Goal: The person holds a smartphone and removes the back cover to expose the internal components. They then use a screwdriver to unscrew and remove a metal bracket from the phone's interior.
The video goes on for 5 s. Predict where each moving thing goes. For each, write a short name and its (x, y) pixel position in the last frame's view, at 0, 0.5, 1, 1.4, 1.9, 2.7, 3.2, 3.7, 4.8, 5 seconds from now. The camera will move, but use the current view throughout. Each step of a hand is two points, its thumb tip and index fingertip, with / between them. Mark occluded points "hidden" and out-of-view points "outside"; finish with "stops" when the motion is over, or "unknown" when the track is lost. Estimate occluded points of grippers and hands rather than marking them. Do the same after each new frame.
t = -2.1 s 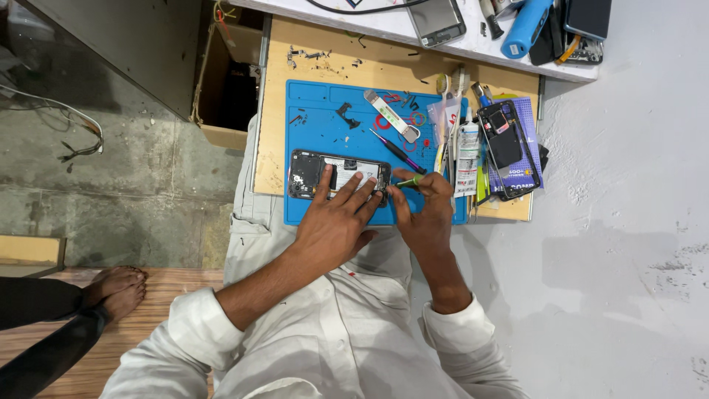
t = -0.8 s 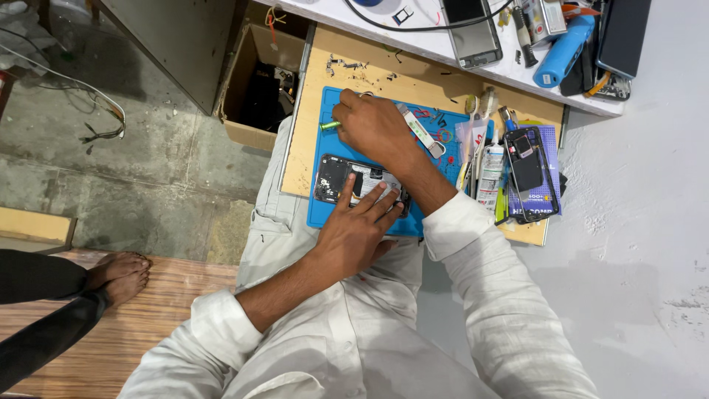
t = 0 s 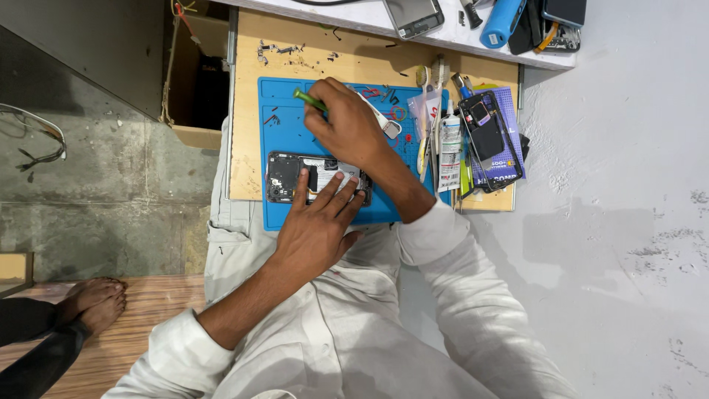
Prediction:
green precision screwdriver: (311, 101) (393, 167) (386, 170) (387, 169) (387, 166) (388, 157) (414, 155) (397, 170) (384, 170) (389, 166)
right hand: (309, 113)/(315, 107) (375, 179)/(379, 177) (373, 180)/(373, 174) (373, 181)/(374, 175) (373, 180)/(376, 177) (372, 182)/(379, 174) (409, 164)/(433, 136) (388, 174)/(418, 165) (378, 175)/(403, 163) (381, 172)/(408, 161)

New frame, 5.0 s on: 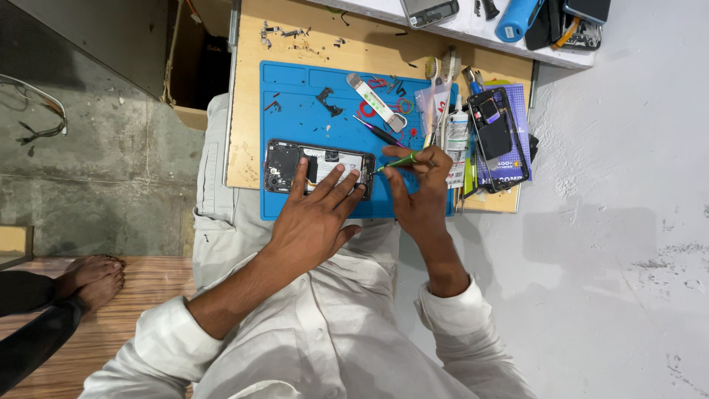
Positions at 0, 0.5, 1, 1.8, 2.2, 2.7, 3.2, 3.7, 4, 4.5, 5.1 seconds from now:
green precision screwdriver: (398, 163) (397, 166) (398, 170) (335, 99) (289, 103) (286, 100) (378, 114) (394, 160) (387, 163) (393, 165) (396, 156)
right hand: (389, 168)/(417, 158) (387, 174)/(416, 164) (385, 173)/(413, 164) (328, 106)/(324, 96) (284, 111)/(286, 105) (291, 108)/(299, 97) (364, 116)/(365, 117) (380, 159)/(383, 159) (376, 159)/(379, 157) (380, 163)/(378, 156) (376, 157)/(378, 159)

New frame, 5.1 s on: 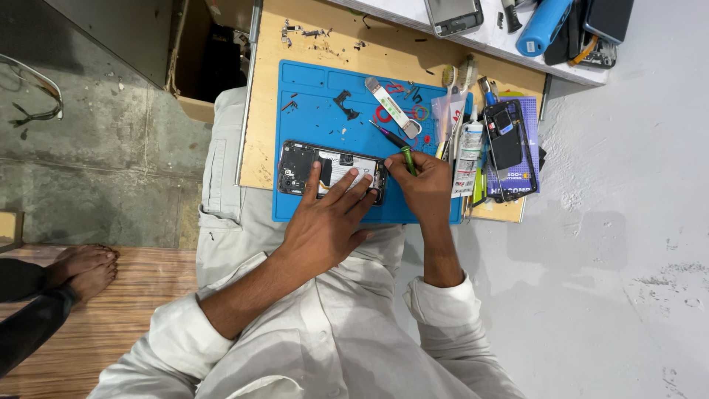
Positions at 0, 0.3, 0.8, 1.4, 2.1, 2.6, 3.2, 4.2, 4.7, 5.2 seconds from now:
green precision screwdriver: (409, 161) (408, 163) (407, 161) (407, 160) (404, 161) (444, 158) (419, 164) (421, 165) (415, 157) (427, 160)
left hand: (367, 236)/(372, 192) (369, 236)/(372, 193) (366, 236)/(371, 193) (365, 236)/(370, 193) (366, 236)/(370, 194) (367, 235)/(371, 193) (366, 236)/(370, 193) (368, 235)/(373, 193) (313, 158)/(309, 145) (283, 115)/(279, 110)
right hand: (390, 160)/(390, 162) (389, 160)/(391, 160) (390, 160)/(391, 160) (389, 160)/(390, 163) (386, 161)/(388, 164) (443, 164)/(469, 137) (412, 167)/(441, 164) (400, 163)/(435, 160) (398, 155)/(429, 152) (412, 159)/(450, 153)

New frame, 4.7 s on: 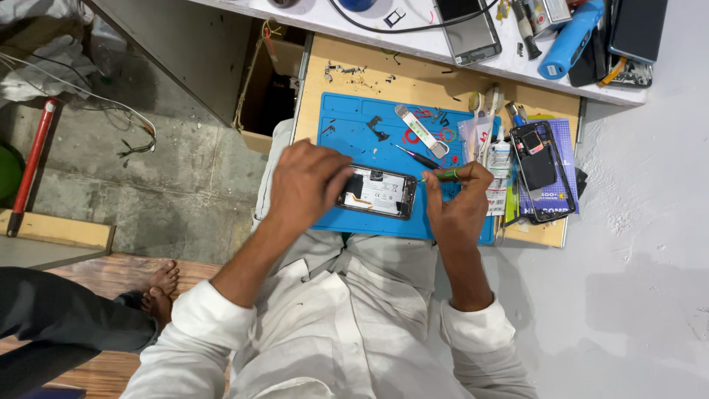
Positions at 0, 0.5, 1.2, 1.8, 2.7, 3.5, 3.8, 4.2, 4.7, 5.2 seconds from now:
green precision screwdriver: (444, 175) (456, 178) (484, 196) (472, 212) (456, 230) (454, 187) (447, 176) (441, 175) (441, 174) (431, 171)
tiny screw: hidden hidden (347, 168) (384, 214) (391, 221) hidden hidden hidden hidden hidden
left hand: (348, 173)/(345, 163) (325, 139)/(322, 134) (346, 160)/(341, 156) (376, 216)/(362, 199) (381, 224)/(368, 210) (410, 194)/(408, 186) (413, 193)/(413, 176) (412, 202)/(412, 174) stops
right hand: (427, 173)/(457, 170) (441, 177)/(478, 170) (466, 193)/(514, 192) (457, 211)/(516, 211) (432, 227)/(496, 236) (436, 187)/(479, 184) (432, 179)/(469, 171) (427, 177)/(459, 169) (426, 177)/(460, 168) (427, 179)/(449, 168)

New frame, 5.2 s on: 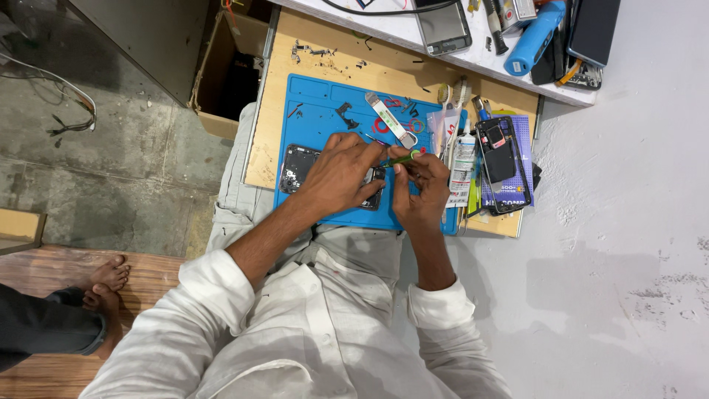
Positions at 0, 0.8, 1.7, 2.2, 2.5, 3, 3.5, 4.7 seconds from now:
green precision screwdriver: (400, 160) (396, 155) (398, 154) (410, 156) (446, 168) (432, 192) (417, 190) (406, 178)
tiny screw: hidden hidden hidden (332, 152) (343, 159) (365, 189) (361, 191) hidden
left hand: (380, 187)/(379, 159) (290, 122)/(288, 114) (297, 125)/(293, 121) (328, 143)/(320, 142) (338, 158)/(330, 155) (358, 190)/(347, 178) (360, 197)/(348, 182) (375, 196)/(384, 168)
right hand: (395, 168)/(417, 156) (390, 162)/(411, 148) (383, 156)/(412, 147) (398, 161)/(431, 148) (429, 168)/(477, 166) (414, 192)/(473, 192) (396, 195)/(454, 189) (394, 183)/(428, 178)

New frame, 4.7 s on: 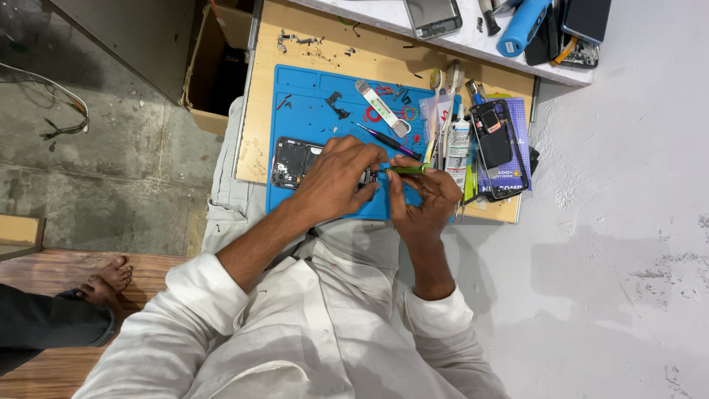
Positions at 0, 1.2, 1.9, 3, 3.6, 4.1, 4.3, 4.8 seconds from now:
green precision screwdriver: (404, 170) (405, 195) (403, 196) (378, 207) (402, 190) (395, 184) stops
left hand: (373, 189)/(381, 161) (369, 221)/(381, 187) (368, 221)/(378, 188) (351, 203)/(358, 172) (356, 193)/(366, 165) (357, 196)/(363, 175) stops
right hand: (392, 175)/(426, 169) (391, 200)/(424, 194) (389, 200)/(420, 195) (375, 207)/(373, 194) (386, 185)/(393, 188) (382, 183)/(387, 180) stops

